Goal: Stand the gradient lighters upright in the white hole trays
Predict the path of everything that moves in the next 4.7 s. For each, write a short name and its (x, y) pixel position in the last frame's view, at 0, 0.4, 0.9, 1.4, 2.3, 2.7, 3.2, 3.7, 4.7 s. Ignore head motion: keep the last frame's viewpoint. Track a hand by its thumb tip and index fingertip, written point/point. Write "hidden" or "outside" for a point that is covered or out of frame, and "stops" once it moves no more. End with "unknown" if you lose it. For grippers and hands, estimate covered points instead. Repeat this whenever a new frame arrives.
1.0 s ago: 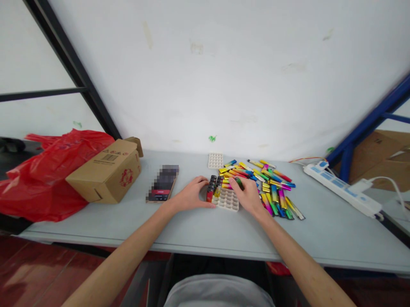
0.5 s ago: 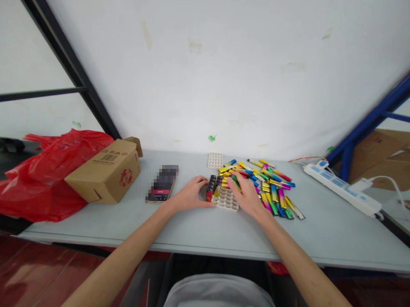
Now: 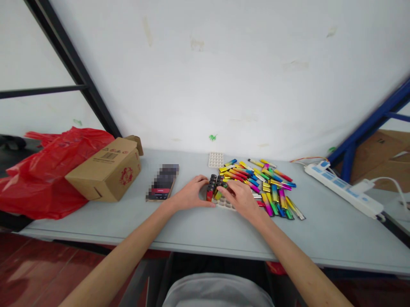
green-gold gradient lighter: (225, 188) (219, 190) (217, 193) (217, 193) (217, 193) (217, 193) (217, 193) hidden hidden
red-gold gradient lighter: hidden hidden (249, 175) (254, 174) (240, 182) (240, 182) (229, 201) (218, 196) (215, 195)
right hand: (218, 189)/(227, 196) (214, 194)/(224, 197) (246, 177)/(246, 173) (245, 169)/(247, 170) (230, 176)/(234, 188) (231, 176)/(234, 186) (223, 187)/(231, 199) (218, 193)/(221, 193) (236, 177)/(235, 177)

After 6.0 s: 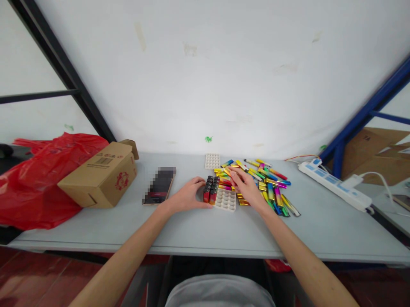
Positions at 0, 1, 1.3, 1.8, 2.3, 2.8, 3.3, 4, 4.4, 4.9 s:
red-gold gradient lighter: (232, 179) (233, 180) (238, 179) (235, 180) (230, 178) (220, 184) (216, 185) stops
left hand: (213, 208)/(212, 187) (208, 205)/(201, 178) (210, 209)/(209, 184) (212, 208)/(211, 185) (210, 209)/(209, 186) (208, 209)/(209, 188) (205, 212)/(206, 187) (206, 212)/(206, 186) (207, 210)/(205, 184) (207, 209)/(204, 185)
right hand: (230, 173)/(229, 177) (229, 174)/(231, 182) (227, 174)/(234, 186) (225, 176)/(232, 189) (226, 176)/(230, 185) (218, 189)/(219, 188) (229, 185)/(227, 181) (237, 167)/(234, 170) (224, 175)/(231, 185) (224, 177)/(231, 189)

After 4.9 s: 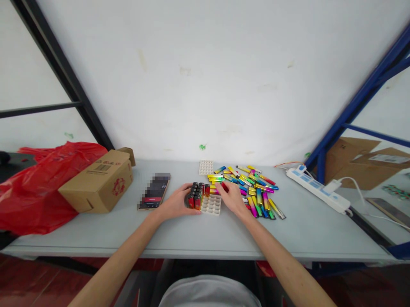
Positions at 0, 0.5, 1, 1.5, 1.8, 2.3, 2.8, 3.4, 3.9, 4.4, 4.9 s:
red-gold gradient lighter: (225, 187) (222, 185) (212, 192) (207, 191) stops
blue-gold gradient lighter: hidden hidden hidden hidden hidden (256, 183) (224, 176) (225, 180) (225, 180) (228, 183) (224, 183)
right hand: (216, 183)/(223, 194) (215, 183)/(219, 192) (209, 191)/(213, 195) (212, 191)/(219, 194) (254, 188)/(257, 191) (253, 186)/(252, 179) (225, 168)/(222, 173) (217, 178)/(218, 177) (219, 175)/(222, 186) (221, 178)/(227, 189) (217, 180)/(220, 188)

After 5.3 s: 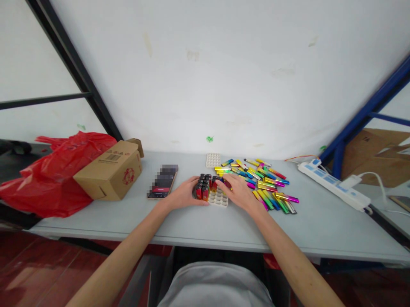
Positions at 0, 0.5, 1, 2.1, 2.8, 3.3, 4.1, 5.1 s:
blue-gold gradient lighter: (220, 181) (214, 186) (213, 188) (213, 188) (213, 188) (213, 188) hidden hidden
blue-purple gradient lighter: hidden hidden (238, 174) (229, 177) (231, 179) (230, 177) (216, 189) (213, 191)
right hand: (217, 182)/(222, 188) (211, 190)/(220, 192) (237, 175)/(236, 172) (230, 168)/(227, 176) (228, 170)/(232, 186) (230, 169)/(226, 185) (214, 192)/(218, 192) (242, 168)/(244, 167)

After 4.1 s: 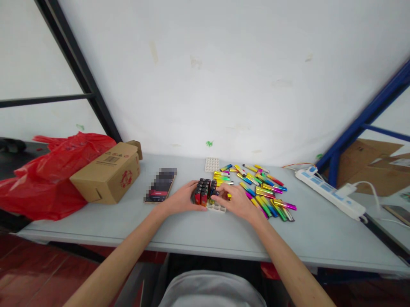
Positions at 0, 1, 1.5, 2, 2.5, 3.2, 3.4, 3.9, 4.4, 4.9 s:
silver-gold gradient lighter: hidden (246, 169) (245, 165) (233, 178) (230, 182) (233, 183) (230, 179) (215, 202) (212, 201) (210, 201)
right hand: (212, 197)/(217, 197) (241, 173)/(242, 172) (247, 162)/(249, 157) (230, 172)/(228, 171) (221, 178)/(233, 191) (225, 178)/(233, 190) (224, 178)/(227, 187) (217, 202)/(218, 205) (211, 201)/(215, 200) (229, 169)/(224, 167)

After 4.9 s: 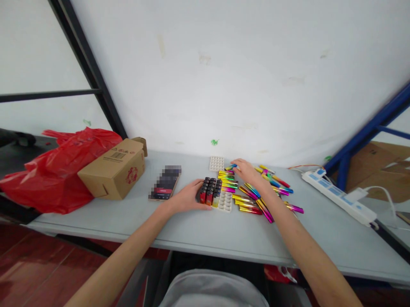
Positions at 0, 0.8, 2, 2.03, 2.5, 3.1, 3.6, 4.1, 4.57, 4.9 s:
blue-gold gradient lighter: (231, 166) (241, 168) (236, 181) (236, 181) (227, 185) (224, 188) stops
right hand: (234, 169)/(229, 166) (240, 165)/(239, 163) (229, 177)/(234, 188) (229, 177)/(234, 188) (223, 181)/(229, 190) (233, 177)/(230, 177) (237, 175)/(234, 173) (239, 169)/(239, 165) (231, 173)/(237, 183) (231, 174)/(238, 187)

